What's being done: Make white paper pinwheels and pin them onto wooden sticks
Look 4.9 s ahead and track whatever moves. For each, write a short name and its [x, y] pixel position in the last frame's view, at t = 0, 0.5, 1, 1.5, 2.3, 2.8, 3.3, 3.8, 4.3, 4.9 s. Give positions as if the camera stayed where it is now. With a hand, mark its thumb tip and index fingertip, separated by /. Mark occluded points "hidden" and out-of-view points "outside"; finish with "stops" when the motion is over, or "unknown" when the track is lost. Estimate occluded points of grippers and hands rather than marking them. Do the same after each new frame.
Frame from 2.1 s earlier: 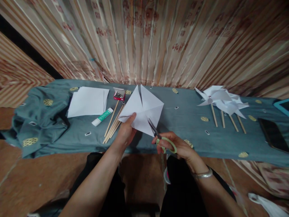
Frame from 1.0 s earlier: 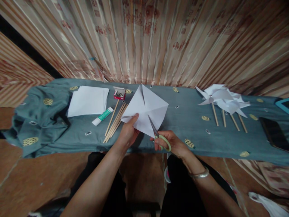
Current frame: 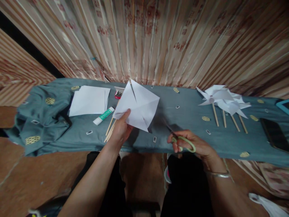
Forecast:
white paper square with diagonal cuts: [138, 107] [158, 127] [163, 110] [150, 108] [142, 105] [146, 106] stops
green-handled scissors: [175, 136] [183, 117] [187, 114] [178, 116] [163, 136] stops
left hand: [130, 110]/[130, 103] [152, 124]/[150, 123] [151, 121]/[157, 117] [143, 110]/[143, 106] [133, 107]/[136, 102] [137, 108]/[140, 104] [137, 109]/[141, 105] stops
right hand: [173, 141]/[168, 142] [172, 125]/[174, 116] [175, 115]/[179, 114] [169, 118]/[170, 116] [158, 145]/[158, 144] [159, 142]/[158, 144] [158, 145]/[157, 144] [158, 146]/[157, 144] [160, 146]/[158, 144] [161, 149]/[159, 144]

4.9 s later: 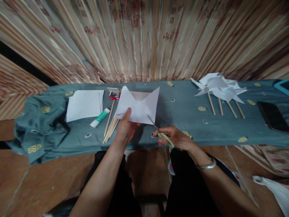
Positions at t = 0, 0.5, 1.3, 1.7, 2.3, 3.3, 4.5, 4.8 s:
white paper square with diagonal cuts: [138, 105] [138, 105] [141, 107] [144, 108] [143, 108] [145, 109] [139, 109] [135, 109]
green-handled scissors: [159, 131] [158, 131] [158, 129] [158, 130] [158, 129] [160, 130] [158, 133] [171, 129]
left hand: [132, 107]/[135, 104] [130, 108]/[133, 104] [132, 110]/[137, 106] [135, 111]/[139, 107] [135, 110]/[139, 107] [137, 112]/[142, 109] [133, 110]/[134, 104] [127, 110]/[127, 103]
right hand: [156, 144]/[155, 139] [154, 143]/[155, 139] [154, 141]/[154, 138] [154, 141]/[154, 138] [154, 140]/[155, 138] [154, 138]/[153, 137] [154, 143]/[156, 143] [165, 136]/[165, 131]

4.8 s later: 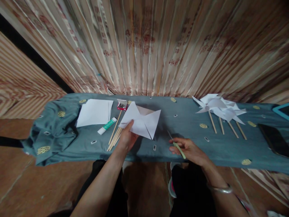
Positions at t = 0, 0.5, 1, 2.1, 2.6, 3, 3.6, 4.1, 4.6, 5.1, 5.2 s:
white paper square with diagonal cuts: [140, 121] [150, 128] stops
green-handled scissors: [174, 143] [179, 126] [178, 124] [180, 125] stops
green and white glue stick: [109, 125] [109, 125] [109, 125] [108, 125] [143, 129] [160, 118] [160, 120] [159, 119] [156, 118] stops
white glue stick cap: [100, 131] [100, 131] [100, 131] [100, 131] [133, 136] [130, 129] [129, 127] [128, 131] stops
left hand: [134, 121]/[134, 114] [144, 127]/[145, 124] [143, 124]/[141, 118] [106, 129]/[106, 126] [141, 136]/[143, 129] [138, 128]/[137, 123] [139, 129]/[142, 123] [150, 140]/[151, 133] stops
right hand: [168, 149]/[168, 144] [180, 131]/[185, 121] [179, 130]/[185, 122] [166, 123]/[167, 119] [142, 132]/[142, 129] [160, 117]/[159, 120] [159, 117]/[158, 120] [157, 117]/[157, 119] [151, 120]/[154, 123] [149, 122]/[154, 124] [149, 122]/[154, 123]

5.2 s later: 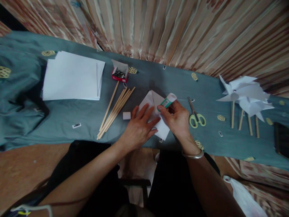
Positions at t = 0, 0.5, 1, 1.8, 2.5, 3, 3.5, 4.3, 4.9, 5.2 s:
green and white glue stick: [167, 102] [164, 102] [163, 104] [161, 106] [163, 107] [164, 108] [167, 107] [166, 106] [164, 106] [163, 106]
right hand: [159, 107]/[164, 108] [157, 107]/[162, 108] [155, 109]/[160, 109] [153, 112]/[159, 112] [155, 113]/[160, 114] [157, 114]/[161, 113] [158, 112]/[163, 113] [158, 110]/[163, 111] [156, 110]/[161, 110] [156, 111]/[161, 111]

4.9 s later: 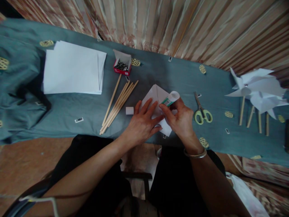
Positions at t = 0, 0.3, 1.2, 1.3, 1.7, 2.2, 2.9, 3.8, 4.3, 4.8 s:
green and white glue stick: [169, 101] [168, 101] [166, 102] [165, 103] [167, 103] [169, 104] [194, 95] [180, 104] [169, 108] [171, 107]
white glue stick cap: [130, 110] [130, 110] [130, 110] [130, 110] [130, 110] [130, 110] [130, 110] [136, 100] [139, 99] [140, 100]
right hand: [161, 105]/[165, 105] [160, 106]/[165, 106] [158, 108]/[163, 107] [158, 108]/[163, 108] [159, 110]/[164, 109] [161, 110]/[166, 108] [189, 94]/[188, 96] [181, 101]/[170, 100] [167, 110]/[165, 103] [169, 108]/[167, 103]

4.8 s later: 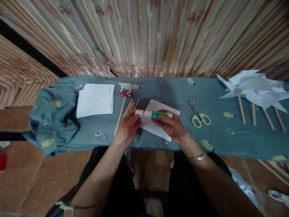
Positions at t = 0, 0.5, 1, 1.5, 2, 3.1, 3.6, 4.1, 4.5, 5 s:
white paper square with diagonal cuts: [157, 121] [157, 121] [157, 121] [157, 121] [157, 121] [162, 118] [161, 117] stops
green and white glue stick: [159, 115] [159, 114] [160, 114] [157, 118] [151, 124] [118, 109] stops
white glue stick cap: [140, 113] [140, 113] [142, 116] [141, 119] [138, 126] [110, 115] stops
left hand: [140, 116]/[137, 112] [140, 115]/[138, 111] [147, 122]/[142, 112] [145, 123]/[142, 116] [147, 130]/[144, 123] [163, 138]/[163, 130] [158, 130]/[158, 130] [158, 128]/[157, 130] stops
right hand: [159, 116]/[159, 112] [160, 116]/[160, 112] [160, 116]/[159, 112] [156, 120]/[157, 115] [147, 127]/[148, 123] [176, 136]/[169, 127] [169, 134]/[167, 127] [167, 131]/[160, 124] stops

